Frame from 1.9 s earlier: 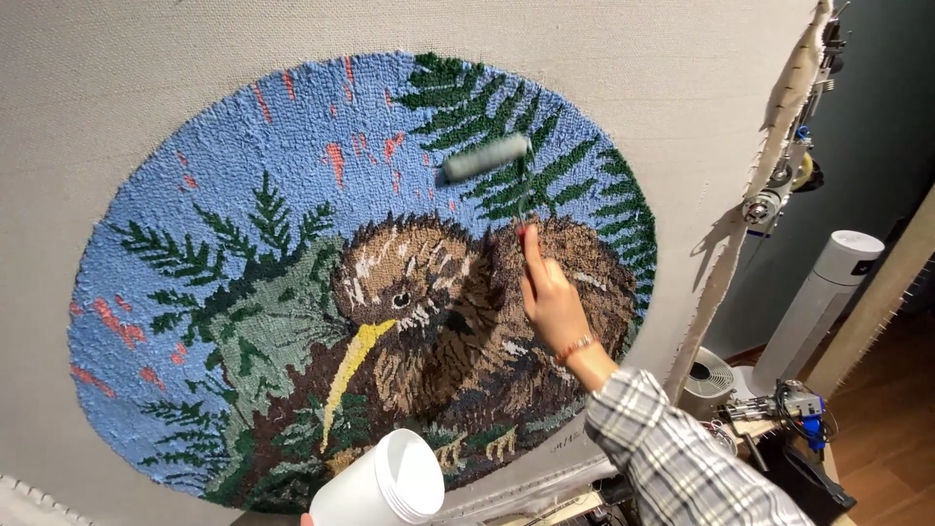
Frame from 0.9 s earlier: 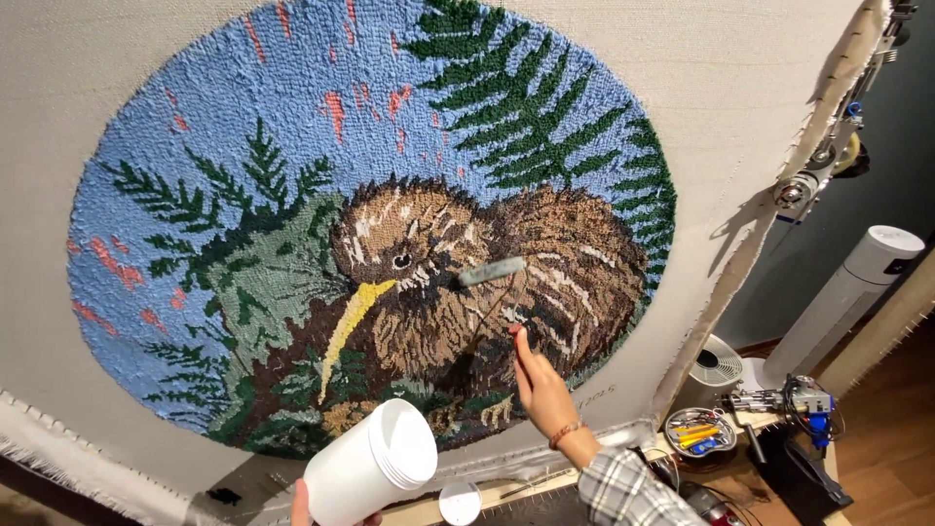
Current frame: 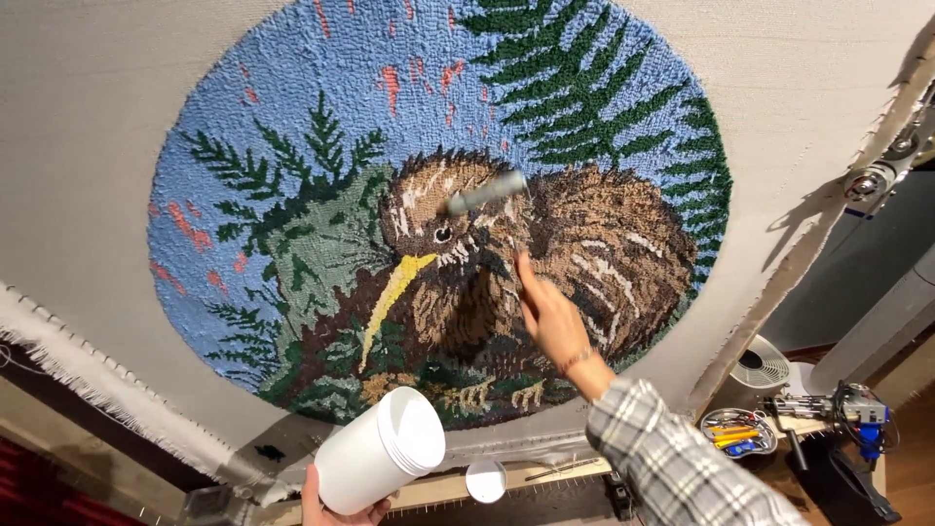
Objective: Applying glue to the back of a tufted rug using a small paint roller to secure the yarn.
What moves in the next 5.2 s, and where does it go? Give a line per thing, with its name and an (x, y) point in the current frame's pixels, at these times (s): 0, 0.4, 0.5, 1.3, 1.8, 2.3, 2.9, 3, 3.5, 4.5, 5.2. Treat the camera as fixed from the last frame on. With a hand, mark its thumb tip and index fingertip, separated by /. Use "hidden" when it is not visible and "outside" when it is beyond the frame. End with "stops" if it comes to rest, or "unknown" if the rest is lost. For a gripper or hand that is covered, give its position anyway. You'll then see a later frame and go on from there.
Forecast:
small paint roller with red handle: (510, 219) (496, 260) (495, 290) (482, 287) (455, 206) (478, 309) (458, 352) (460, 351) (458, 362) (450, 372) (537, 331)
white plastic glue jar: (380, 450) (376, 446) (371, 445) (358, 437) (357, 434) (344, 438) (334, 437) (331, 437) (318, 437) (315, 445) (324, 440)
left hand: (305, 465)/(341, 470) (300, 460)/(339, 460) (295, 458)/(328, 458) (279, 449)/(318, 449) (280, 445)/(322, 443) (268, 451)/(311, 441) (256, 449)/(300, 437) (253, 451)/(297, 439) (239, 448)/(285, 437) (237, 455)/(283, 442) (247, 447)/(291, 439)
right hand: (522, 308)/(524, 256) (490, 338)/(502, 294) (495, 366)/(505, 324) (480, 365)/(492, 322) (451, 294)/(463, 248) (494, 381)/(493, 338) (455, 424)/(464, 380) (455, 420)/(465, 378) (455, 430)/(465, 387) (448, 437)/(458, 396) (603, 401)/(556, 357)

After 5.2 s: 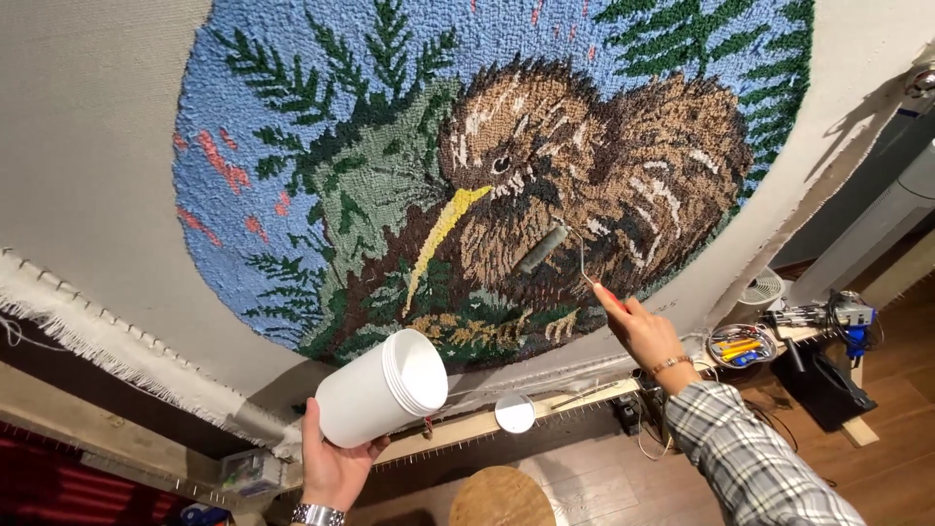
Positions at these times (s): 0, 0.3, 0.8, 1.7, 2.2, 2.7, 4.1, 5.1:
small paint roller with red handle: (573, 263) (525, 233) (565, 292) (557, 356) (550, 365) (555, 363) (567, 356) (552, 354)
white plastic glue jar: (381, 387) (395, 378) (413, 375) (456, 341) (467, 338) (474, 334) (470, 303) (463, 292)
left hand: (310, 401)/(344, 390) (326, 388)/(358, 380) (349, 373)/(377, 359) (400, 332)/(412, 320) (408, 333)/(426, 313) (415, 325)/(440, 305) (419, 278)/(430, 265) (413, 259)/(422, 246)
right hand: (642, 324)/(595, 286) (562, 301)/(541, 262) (588, 355)/(580, 318) (582, 440)/(571, 398) (586, 450)/(572, 400) (593, 447)/(579, 396) (604, 434)/(583, 388) (589, 434)/(566, 387)

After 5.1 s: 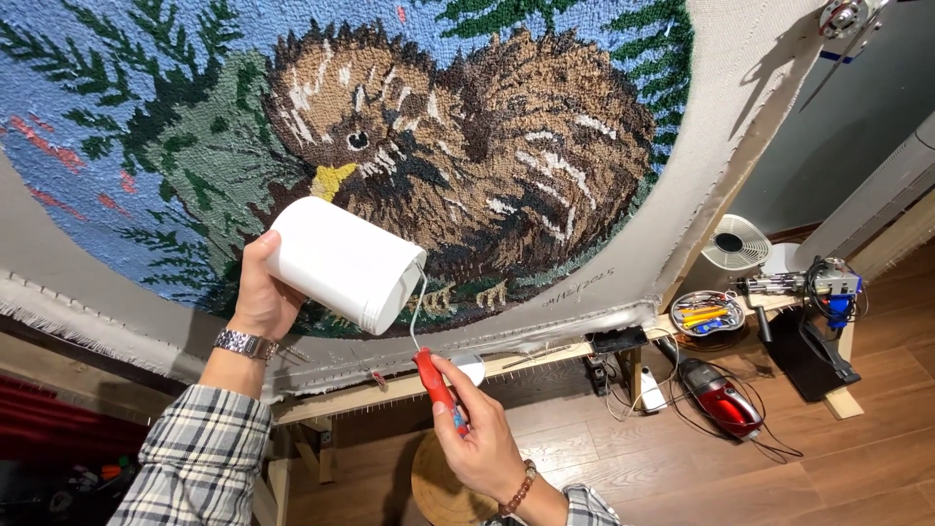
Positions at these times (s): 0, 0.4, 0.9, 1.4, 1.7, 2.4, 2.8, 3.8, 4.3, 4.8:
small paint roller with red handle: (416, 327) (398, 320) (394, 320) (397, 317) (393, 311) (403, 303) (406, 306) (443, 303) (460, 300) (423, 308)
white plastic glue jar: (345, 264) (330, 258) (335, 251) (328, 243) (332, 241) (327, 237) (332, 240) (326, 233) (327, 229) (353, 233)
left hand: (273, 234)/(309, 218) (248, 229)/(291, 212) (253, 222)/(296, 193) (243, 214)/(292, 186) (239, 213)/(294, 188) (235, 226)/(289, 196) (243, 233)/(291, 201) (238, 231)/(287, 198) (242, 231)/(293, 197) (267, 235)/(318, 201)
right hand: (439, 404)/(430, 359) (418, 405)/(414, 356) (412, 398)/(407, 352) (410, 400)/(409, 353) (399, 400)/(411, 347) (407, 393)/(419, 342) (408, 396)/(417, 342) (437, 397)/(450, 345) (449, 392)/(466, 341) (420, 397)/(431, 345)

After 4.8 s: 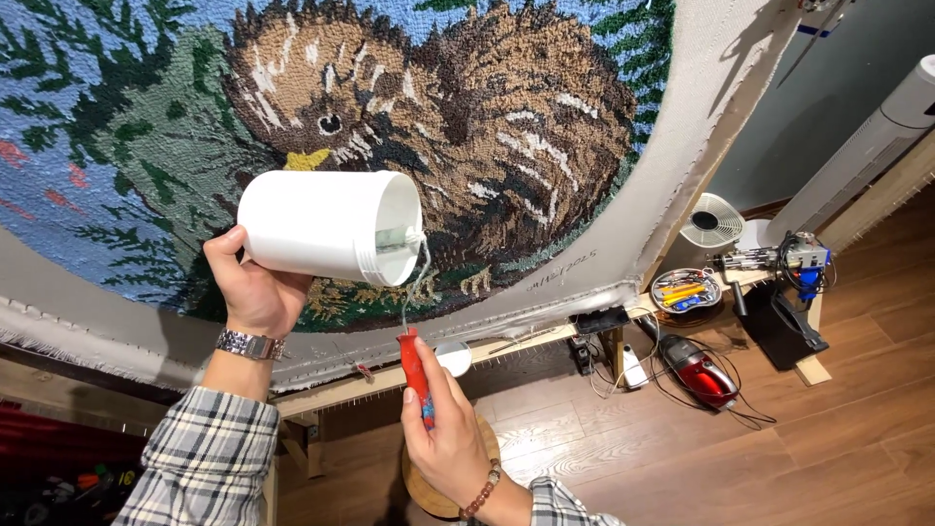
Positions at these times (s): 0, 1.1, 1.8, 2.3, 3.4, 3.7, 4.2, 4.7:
small paint roller with red handle: (408, 302) (404, 303) (402, 316) (402, 319) (441, 279) (450, 264) stops
white plastic glue jar: (330, 226) (332, 240) (329, 237) (337, 244) (339, 254) (342, 255) (347, 262) (351, 261)
left hand: (238, 232)/(291, 194) (245, 251)/(294, 216) (242, 253)/(293, 214) (251, 254)/(300, 217) (258, 265)/(302, 235) (258, 257)/(312, 247) (268, 265)/(323, 258) (273, 265)/(329, 261)
right hand: (409, 393)/(418, 339) (410, 393)/(417, 335) (411, 404)/(416, 345) (414, 402)/(415, 348) (496, 346)/(485, 298) (534, 310)/(506, 265) (550, 255)/(509, 234) (556, 232)/(518, 211)

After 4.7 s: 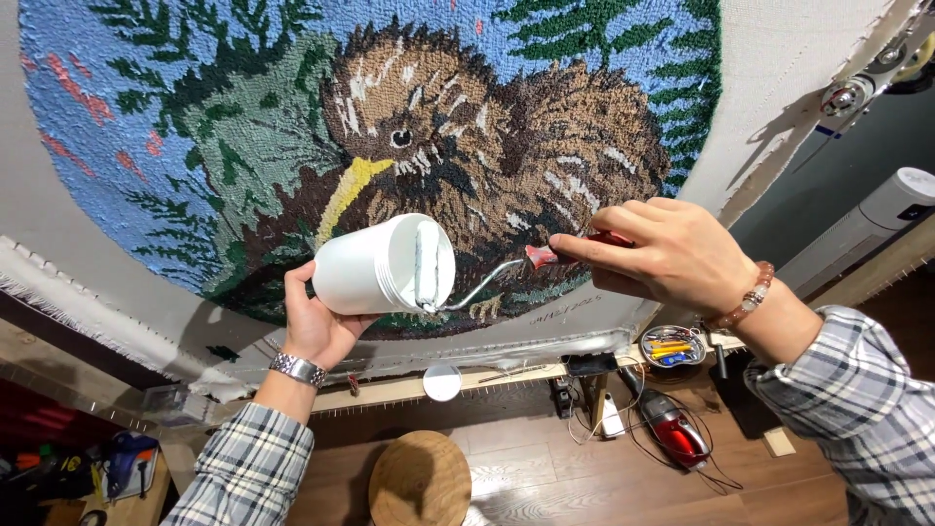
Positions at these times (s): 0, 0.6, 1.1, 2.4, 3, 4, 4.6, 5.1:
small paint roller with red handle: (486, 278) (489, 252) (489, 255) (546, 267) (559, 262) (660, 205) (659, 163) (486, 259)
white plastic glue jar: (383, 266) (383, 258) (390, 256) (326, 314) (377, 327) (474, 327) (445, 343) (380, 411)
left hand: (311, 257)/(359, 262) (307, 252)/(357, 259) (317, 252)/(364, 260) (254, 307)/(292, 291) (311, 314)/(340, 305) (414, 322)/(427, 313) (383, 346)/(399, 330) (312, 441)/(327, 408)
right hand: (593, 267)/(561, 242) (602, 242)/(576, 225) (590, 264)/(565, 251) (609, 297)/(606, 276) (635, 268)/(623, 246) (725, 223)/(732, 208) (679, 208)/(689, 245) (524, 275)/(550, 290)

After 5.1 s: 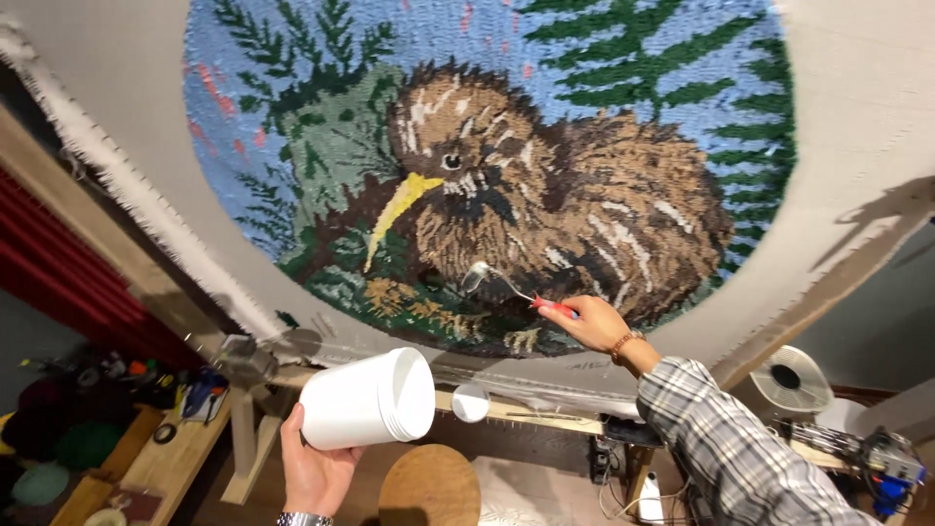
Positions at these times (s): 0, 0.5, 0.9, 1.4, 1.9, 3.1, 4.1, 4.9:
small paint roller with red handle: (510, 286) (506, 294) (534, 307) (531, 314) (558, 338) (467, 288) (457, 256) (490, 315)
white plastic glue jar: (367, 399) (350, 409) (362, 398) (373, 395) (365, 370) (339, 360) (331, 356) (337, 363)
left hand: (298, 405)/(325, 382) (279, 416)/(308, 394) (295, 401)/(324, 381) (307, 396)/(335, 379) (303, 360)/(333, 349) (278, 343)/(309, 338) (269, 340)/(303, 334) (278, 344)/(311, 340)
right hand: (543, 310)/(568, 332) (536, 315)/(568, 332) (564, 329)/(600, 350) (549, 348)/(567, 377) (573, 374)/(590, 410) (478, 320)/(496, 355) (467, 295)/(473, 333) (494, 350)/(505, 389)

